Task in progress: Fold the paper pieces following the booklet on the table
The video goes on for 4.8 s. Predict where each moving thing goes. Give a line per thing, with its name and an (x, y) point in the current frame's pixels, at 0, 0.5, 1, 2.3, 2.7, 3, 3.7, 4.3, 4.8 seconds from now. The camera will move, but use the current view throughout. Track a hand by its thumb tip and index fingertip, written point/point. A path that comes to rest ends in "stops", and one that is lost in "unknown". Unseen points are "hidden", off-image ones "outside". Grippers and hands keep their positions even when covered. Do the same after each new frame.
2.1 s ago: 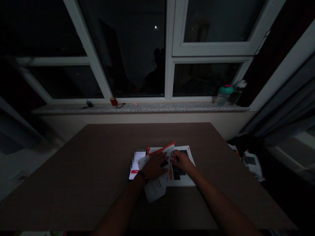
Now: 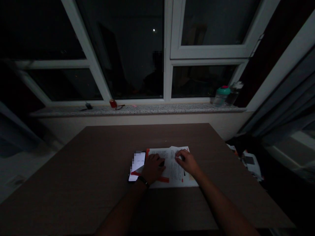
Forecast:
left hand: (165, 167)/(166, 161) (166, 170)/(168, 163) (168, 176)/(169, 162) (171, 177)/(176, 162) (170, 175)/(175, 164) (169, 173)/(173, 163) (170, 174)/(173, 161) (169, 173)/(172, 160) (167, 171)/(171, 161)
right hand: (178, 158)/(177, 158) (178, 158)/(177, 158) (178, 156)/(178, 156) (178, 153)/(172, 151) (179, 155)/(179, 155) (178, 159)/(176, 158) (173, 162)/(172, 158) (174, 165)/(171, 159) (174, 164)/(170, 158)

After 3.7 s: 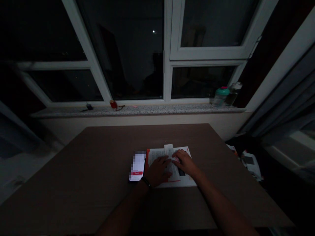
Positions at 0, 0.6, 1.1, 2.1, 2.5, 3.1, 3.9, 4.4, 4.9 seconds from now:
right hand: (173, 162)/(172, 158) (174, 165)/(171, 159) (174, 164)/(170, 158) (175, 173)/(169, 160) (174, 173)/(168, 160) (177, 173)/(172, 162) (176, 172)/(170, 163) (175, 174)/(169, 164) (175, 172)/(170, 166)

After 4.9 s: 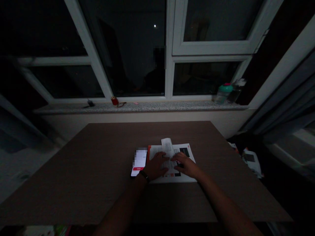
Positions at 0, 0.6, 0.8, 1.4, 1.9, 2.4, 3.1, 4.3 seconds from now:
small pink and white cutter: hidden hidden hidden hidden hidden (182, 160) (176, 156) (177, 159)
right hand: (176, 168)/(171, 162) (176, 171)/(171, 161) (177, 172)/(171, 161) (176, 165)/(173, 160) (179, 170)/(174, 161) (180, 163)/(174, 157) (175, 160)/(175, 154) (176, 165)/(176, 158)

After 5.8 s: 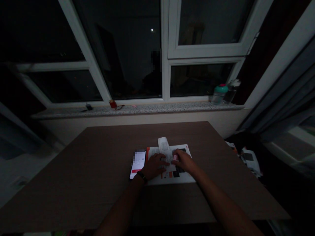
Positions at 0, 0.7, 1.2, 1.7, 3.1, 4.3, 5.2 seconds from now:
right hand: (173, 162)/(174, 156) (174, 167)/(172, 161) (174, 165)/(173, 160) (175, 166)/(173, 161) (178, 157)/(177, 152) (177, 157)/(177, 152) (176, 161)/(175, 156)

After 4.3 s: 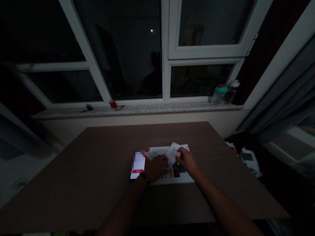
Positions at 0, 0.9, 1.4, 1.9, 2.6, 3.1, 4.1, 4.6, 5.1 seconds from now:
small pink and white cutter: (179, 155) (176, 158) (183, 151) (179, 156) (186, 151) (184, 153) (180, 160) (180, 158) (184, 153)
left hand: (169, 171)/(169, 168) (169, 171)/(171, 163) (168, 171)/(171, 164) (168, 169)/(168, 163) (163, 167)/(168, 162) (165, 165)/(167, 162) (163, 160)/(165, 159) (163, 160)/(166, 159) (167, 165)/(170, 162)
right hand: (177, 157)/(177, 152) (176, 161)/(175, 156) (182, 154)/(182, 150) (178, 159)/(178, 154) (186, 153)/(184, 150) (177, 166)/(174, 162) (175, 160)/(177, 162) (174, 159)/(175, 160) (183, 155)/(177, 152)

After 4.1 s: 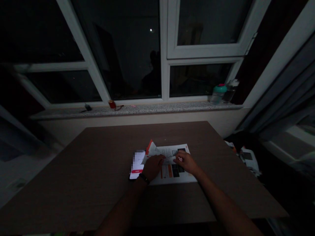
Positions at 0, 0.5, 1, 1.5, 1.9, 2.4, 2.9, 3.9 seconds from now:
printed paper sheet with red border: (157, 158) (158, 158) (159, 159) (157, 167) (156, 170) stops
small pink and white cutter: (180, 159) (179, 158) (183, 153) (176, 154) (174, 156) (173, 156) (176, 150) (174, 158)
left hand: (163, 160)/(165, 159) (163, 160)/(165, 159) (167, 165)/(170, 162) (165, 167)/(172, 161) (169, 171)/(172, 163) stops
right hand: (174, 160)/(177, 162) (174, 158)/(174, 159) (182, 154)/(177, 152) (177, 157)/(175, 151) (174, 158)/(172, 154) (174, 157)/(171, 154) (177, 152)/(175, 149) (174, 160)/(172, 157)

